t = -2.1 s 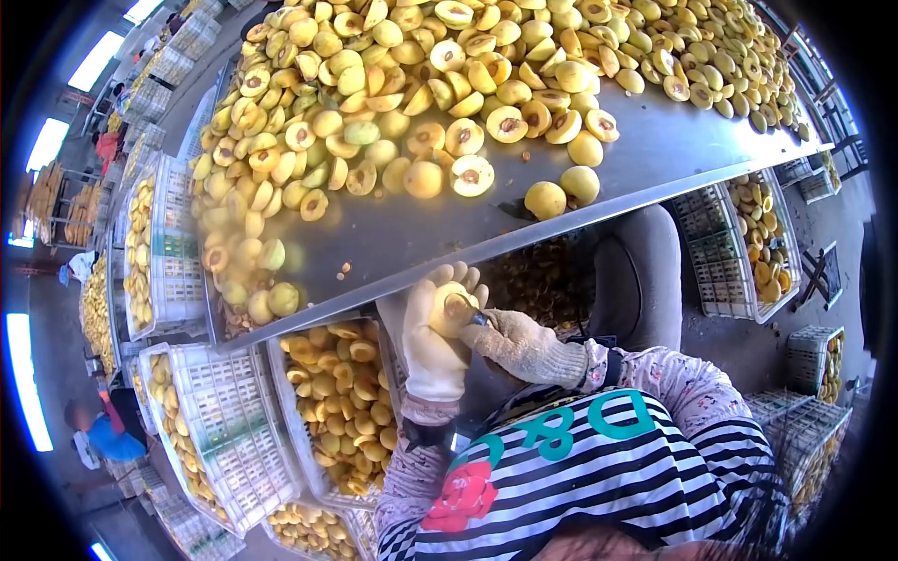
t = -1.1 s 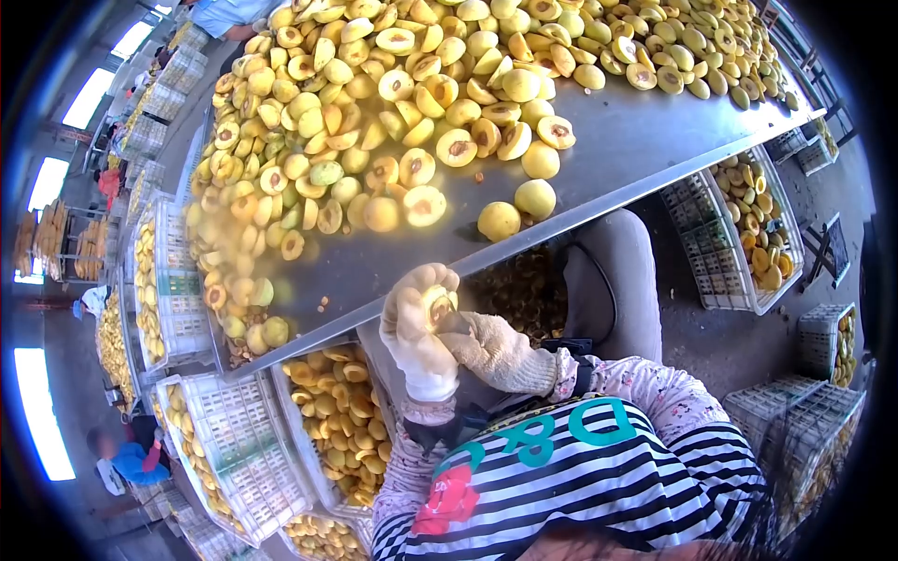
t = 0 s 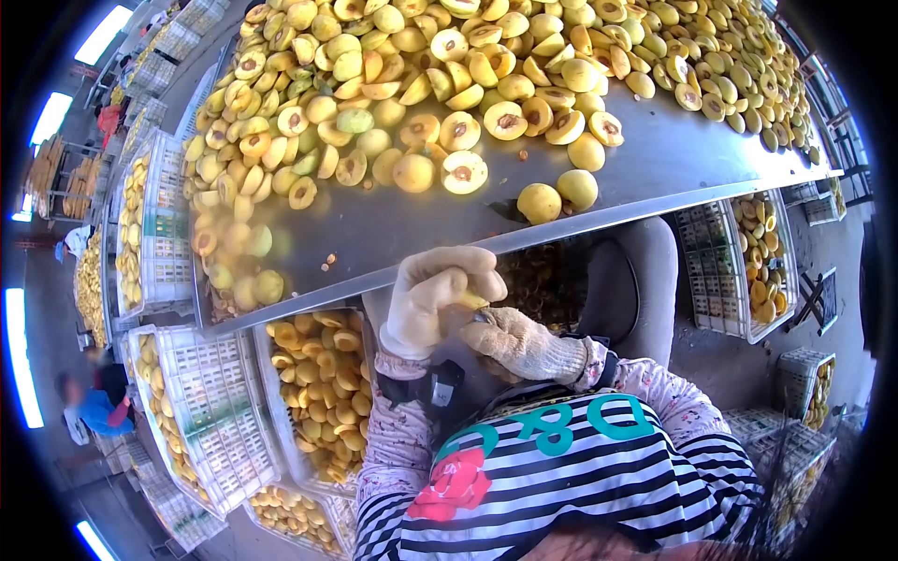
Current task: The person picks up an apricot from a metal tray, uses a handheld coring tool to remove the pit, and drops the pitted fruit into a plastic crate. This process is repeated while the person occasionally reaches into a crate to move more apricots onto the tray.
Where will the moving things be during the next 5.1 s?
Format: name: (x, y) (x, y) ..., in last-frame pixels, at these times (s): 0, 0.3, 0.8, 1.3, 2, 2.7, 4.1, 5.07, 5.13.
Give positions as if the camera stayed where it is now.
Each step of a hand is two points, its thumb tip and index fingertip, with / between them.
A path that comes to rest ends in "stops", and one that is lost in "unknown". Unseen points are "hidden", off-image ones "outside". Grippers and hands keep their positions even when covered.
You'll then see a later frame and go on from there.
metal coring tool: (474, 317) (451, 330) (446, 298) (514, 273) (478, 315) (449, 336) (510, 282) (465, 336) (467, 338)
yellow apricot half: (470, 299) (440, 302) hidden hidden hidden hidden hidden hidden hidden
yellow apricot half: (413, 173) (413, 173) (413, 173) (416, 174) (459, 295) (446, 305) hidden hidden hidden
orange-yellow apricot half: hidden hidden hidden hidden (426, 161) (426, 161) (481, 253) (464, 313) (472, 318)
left hand: (457, 276)/(483, 261) (418, 276)/(445, 265) (326, 359)/(317, 354) (432, 195)/(426, 159) (451, 278)/(467, 262) (426, 268)/(449, 242) (467, 228)/(474, 213) (440, 270)/(469, 296) (439, 267)/(470, 294)
right hand: (467, 328)/(481, 353) (473, 313)/(480, 368) (465, 303)/(466, 348) (521, 293)/(525, 333) (466, 334)/(462, 338) (468, 318)/(481, 368) (511, 302)/(514, 327) (465, 337)/(484, 374) (473, 340)/(494, 378)

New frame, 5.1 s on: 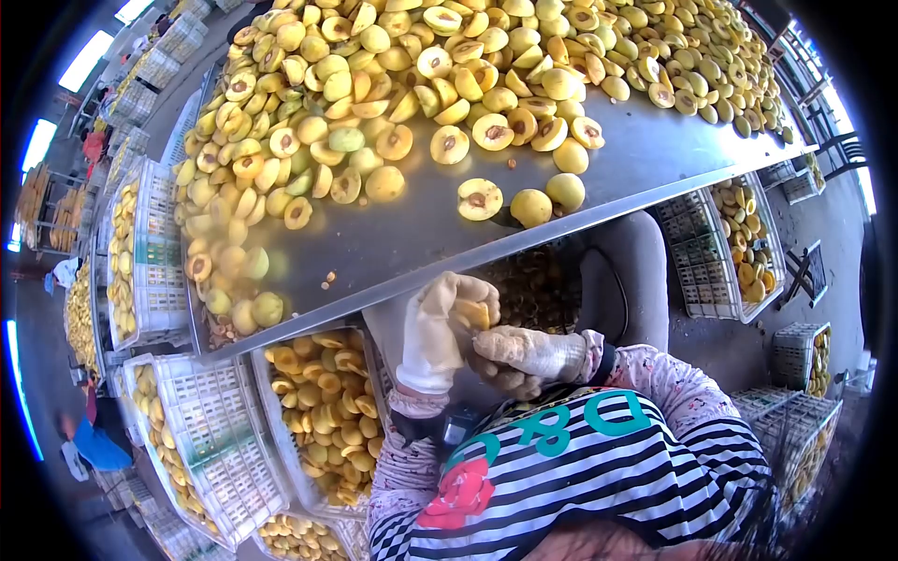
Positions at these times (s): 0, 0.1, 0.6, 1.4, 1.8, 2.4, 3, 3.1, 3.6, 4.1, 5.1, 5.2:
metal coring tool: (476, 337) (477, 339) (469, 298) (524, 272) (494, 295) (471, 318) (449, 335) (447, 341) (459, 294) (572, 235) (485, 318) (490, 320)
yellow apricot half: (384, 184) (384, 184) (384, 184) (414, 231) (466, 275) (455, 292) (455, 314) (451, 312) hidden hidden hidden hidden
pale yellow apricot half: (478, 199) (478, 199) (478, 199) (478, 199) (478, 199) (478, 199) (478, 199) (478, 199) (478, 199) (505, 197) (472, 304) (474, 303)
left hand: (447, 274)/(477, 298) (446, 272)/(478, 295) (339, 385)/(327, 373) (426, 237)/(416, 202) (438, 259)/(462, 249) (434, 262)/(464, 268) (449, 283)/(473, 306) (433, 277)/(466, 298) (342, 384)/(338, 371) (513, 202)/(504, 178) (457, 290)/(478, 276) (468, 290)/(485, 280)
right hand: (476, 337)/(497, 372) (484, 340)/(506, 375) (478, 307)/(490, 346) (531, 294)/(537, 321) (488, 308)/(496, 335) (457, 333)/(469, 351) (456, 334)/(476, 370) (459, 328)/(475, 368) (482, 294)/(479, 341) (572, 254)/(566, 297) (479, 341)/(484, 358) (479, 342)/(479, 352)

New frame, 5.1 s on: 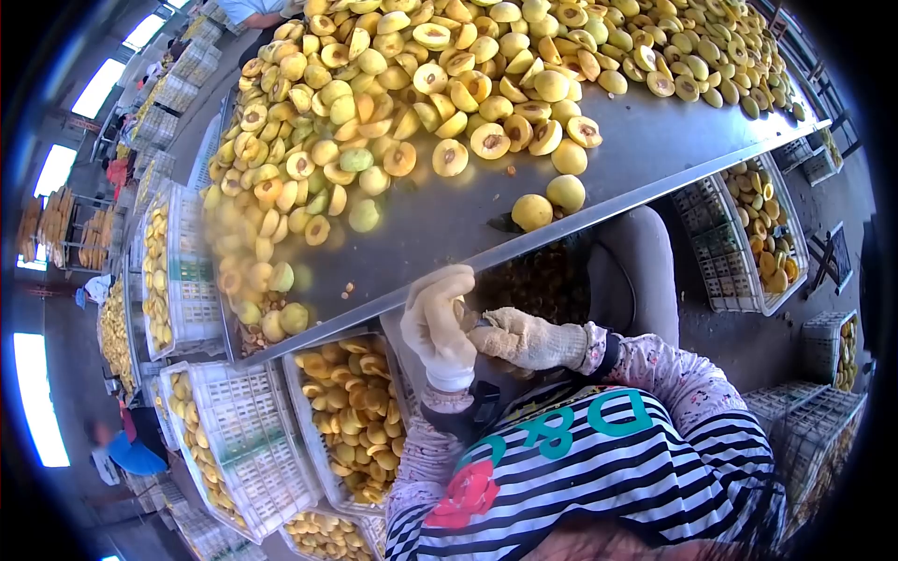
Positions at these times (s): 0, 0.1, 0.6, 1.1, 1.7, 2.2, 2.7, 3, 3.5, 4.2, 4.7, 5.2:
metal coring tool: (480, 321) (483, 323) (483, 320) (485, 330) (485, 328) (477, 333) (476, 338) (463, 338) (442, 360) (466, 301) (460, 342) (470, 329)
pale yellow apricot half: (460, 309) (463, 307) (461, 297) (463, 318) (466, 314) (462, 312) (453, 317) (448, 320) (440, 325) (452, 310) hidden hidden
left hand: (442, 296)/(465, 283) (454, 296)/(472, 286) (437, 281)/(470, 275) (433, 285)/(473, 295) (475, 282)/(491, 272) (436, 286)/(463, 267) (471, 318)/(483, 309) (462, 323)/(476, 315) (400, 294)/(412, 282) (442, 310)/(428, 294) (359, 363)/(348, 362) (317, 270)/(314, 255)
right hand: (472, 342)/(481, 359) (471, 344)/(476, 352) (471, 343)/(465, 347) (470, 353)/(468, 345) (473, 348)/(482, 351) (466, 344)/(474, 364) (463, 348)/(479, 368) (457, 350)/(479, 374) (460, 347)/(477, 391) (453, 325)/(457, 327) (456, 364)/(473, 363) (462, 364)/(466, 346)

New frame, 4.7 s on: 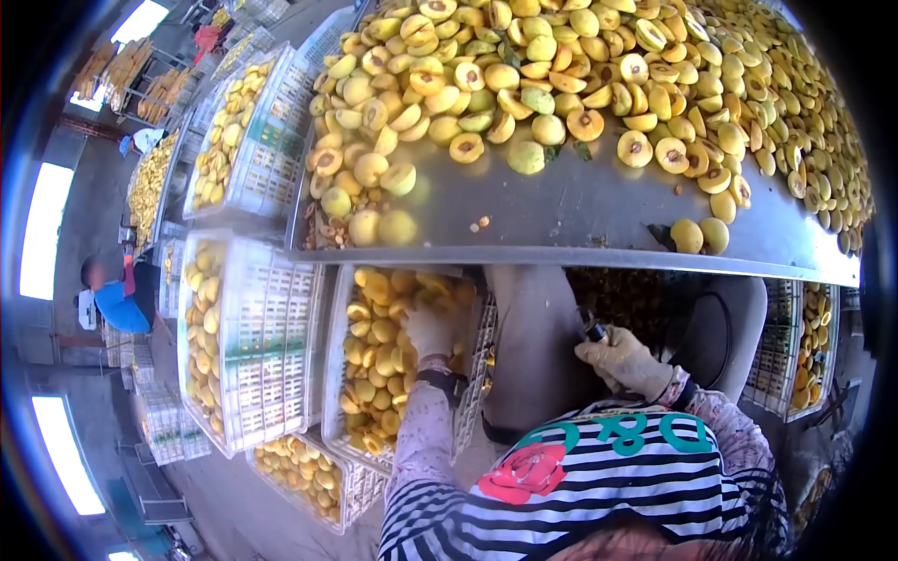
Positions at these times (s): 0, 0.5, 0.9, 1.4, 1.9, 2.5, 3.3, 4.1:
metal coring tool: (592, 328) (611, 320) (644, 297) (625, 311) (628, 328) (641, 293) (654, 276) (635, 316)
greenish apricot half: (526, 156) (526, 156) (556, 174) (614, 285) (624, 300) hidden hidden hidden
yellow apricot half: (467, 147) (467, 147) (467, 147) (467, 147) (467, 147) (467, 147) (573, 202) (641, 293)
left hand: (434, 305)/(421, 299) (483, 187)/(483, 170) (584, 182)/(580, 169) (626, 265)/(638, 261) (628, 269)/(647, 292) (468, 321)/(449, 302) (586, 205)/(582, 183) (642, 249)/(657, 240)
right hand: (581, 350)/(594, 354) (595, 351)/(597, 335) (647, 314)/(631, 321) (622, 321)/(603, 323) (631, 335)/(624, 370) (662, 296)/(639, 343) (665, 300)/(653, 323) (628, 332)/(610, 337)

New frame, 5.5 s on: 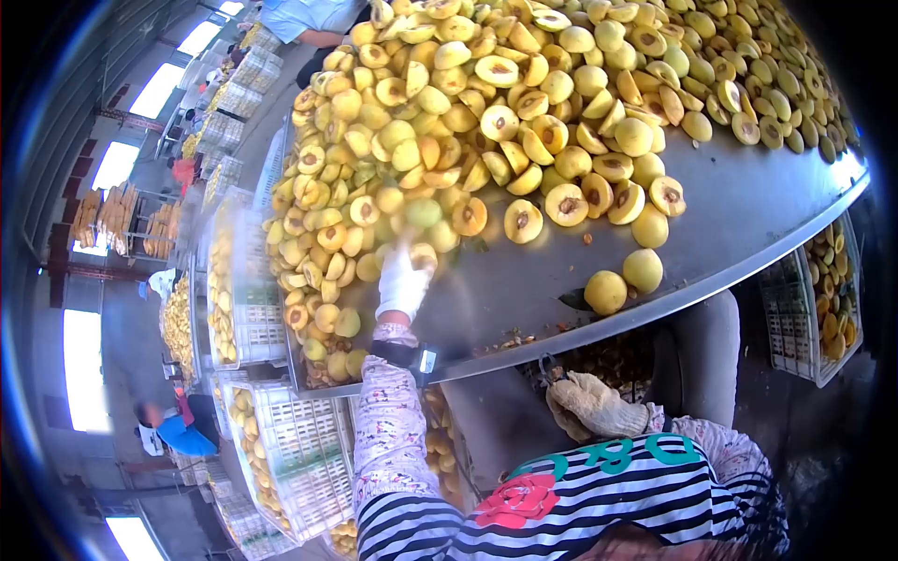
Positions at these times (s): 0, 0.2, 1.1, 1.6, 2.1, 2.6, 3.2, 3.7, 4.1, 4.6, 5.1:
metal coring tool: (550, 369) (543, 376) (535, 413) (521, 425) (515, 402) (627, 360) (566, 403) (541, 410) (530, 414) (546, 421) (540, 427)
yellow apricot half: (421, 257) (474, 322) (521, 394) (519, 393) hidden hidden hidden hidden hidden hidden hidden
round yellow apricot half: (605, 292) (605, 292) (605, 292) (605, 292) (605, 292) (611, 291) (523, 372) (515, 389) (515, 385) (525, 394) (527, 400)
left hand: (423, 263)/(417, 241) (493, 325)/(484, 292) (499, 380)/(511, 354) (494, 376)/(509, 353) (399, 417)/(390, 407) (604, 316)/(607, 294) (504, 370)/(518, 337) (479, 381)/(502, 367) (483, 377)/(494, 355) (496, 394)/(505, 370) (503, 414)/(514, 390)
right hand: (550, 394)/(561, 414) (547, 396)/(553, 418) (520, 436)/(521, 431) (537, 413)/(547, 455) (524, 413)/(530, 444) (616, 391)/(607, 414) (572, 424)/(573, 441) (530, 424)/(538, 436) (517, 428)/(527, 444) (533, 441)/(535, 452) (526, 448)/(528, 449)

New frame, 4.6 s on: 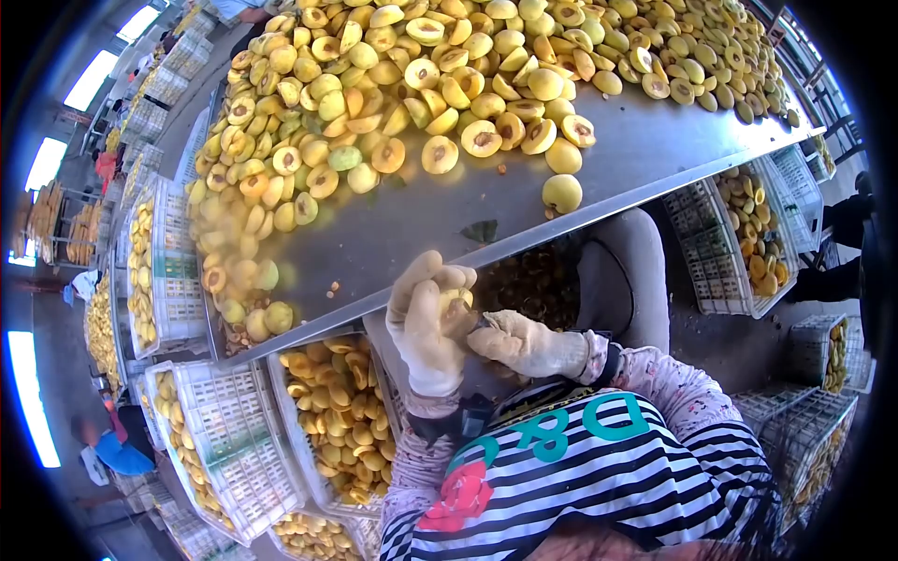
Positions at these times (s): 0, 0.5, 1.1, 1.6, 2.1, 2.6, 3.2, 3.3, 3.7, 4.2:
metal coring tool: (481, 321) (476, 328) (465, 333) (434, 331) (428, 317) (456, 295) (531, 219) (520, 243) (477, 288) (464, 306)
round yellow apricot half: (455, 303) (457, 305) (461, 318) (408, 320) (422, 320) hidden hidden hidden hidden hidden
yellow apricot half: (439, 154) (439, 154) (439, 154) (439, 154) (439, 154) (439, 154) (473, 177) (493, 218) (458, 264) (447, 283)
left hand: (426, 285)/(432, 258) (435, 303)/(445, 268) (449, 296)/(474, 269) (368, 293)/(372, 274) (392, 320)/(394, 307) (330, 347)/(329, 346) (482, 177)/(473, 153) (488, 200)/(487, 186) (428, 244)/(449, 241) (425, 270)/(434, 243)
right hand: (471, 342)/(475, 361) (466, 350)/(467, 359) (464, 347)/(489, 373) (452, 336)/(467, 379) (416, 339)/(427, 323) (443, 327)/(458, 324) (532, 243)/(516, 253) (521, 255)/(506, 268) (465, 306)/(461, 316) (449, 328)/(452, 340)

